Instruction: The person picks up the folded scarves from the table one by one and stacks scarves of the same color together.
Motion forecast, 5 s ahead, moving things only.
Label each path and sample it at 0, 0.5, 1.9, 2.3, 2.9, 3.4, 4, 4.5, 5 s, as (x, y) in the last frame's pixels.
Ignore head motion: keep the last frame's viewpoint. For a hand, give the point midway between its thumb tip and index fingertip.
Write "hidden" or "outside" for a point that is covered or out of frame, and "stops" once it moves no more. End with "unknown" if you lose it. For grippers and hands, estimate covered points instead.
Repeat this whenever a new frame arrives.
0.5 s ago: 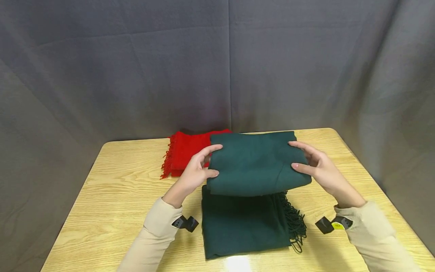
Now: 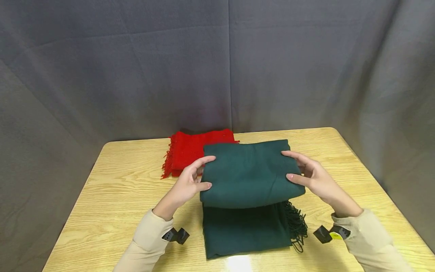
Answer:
folded dark green scarf: (250, 174) (248, 186) (247, 217) stops
dark green scarf with long fringe: (248, 224) (248, 224) (248, 224) (248, 224) (248, 224) (248, 224) (248, 224) (252, 248) (252, 248)
left hand: (215, 168) (212, 181) (215, 209) (215, 211) (213, 208) (209, 203) (213, 203) (221, 203) (222, 203)
right hand: (282, 163) (279, 172) (275, 204) (275, 205) (279, 199) (281, 198) (275, 198) (270, 197) (267, 199)

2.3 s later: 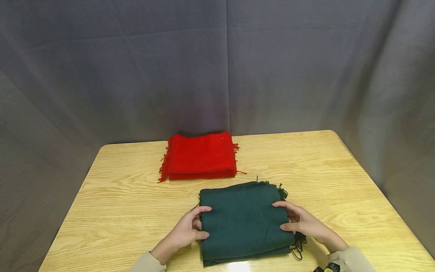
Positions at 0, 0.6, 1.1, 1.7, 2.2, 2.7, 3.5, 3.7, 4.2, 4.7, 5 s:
folded dark green scarf: (245, 221) (245, 221) (245, 221) (245, 221) (246, 222) (245, 222) (244, 219) (243, 219) (242, 216) (243, 214) (242, 211)
dark green scarf with long fringe: (249, 257) (249, 257) (249, 257) (249, 257) (249, 257) (249, 257) (246, 257) (246, 257) (244, 257) (244, 255) (242, 251)
left hand: (212, 216) (210, 213) (207, 207) (210, 208) (218, 208) (219, 208) (218, 207) (217, 206) (214, 204) (215, 201) (214, 197)
right hand: (273, 210) (277, 204) (279, 202) (274, 203) (269, 201) (265, 203) (266, 203) (266, 203) (267, 201) (268, 199) (268, 196)

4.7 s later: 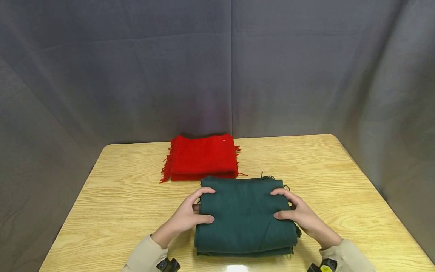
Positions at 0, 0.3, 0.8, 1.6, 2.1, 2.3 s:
folded dark green scarf: (244, 215) (243, 211) (242, 206) (240, 193) (239, 185) (238, 179)
dark green scarf with long fringe: (245, 255) (244, 251) (243, 246) (240, 232) (238, 222) (238, 215)
left hand: (216, 201) (215, 197) (214, 192) (212, 178) (211, 169) (210, 164)
right hand: (269, 200) (269, 197) (268, 192) (267, 181) (265, 172) (265, 168)

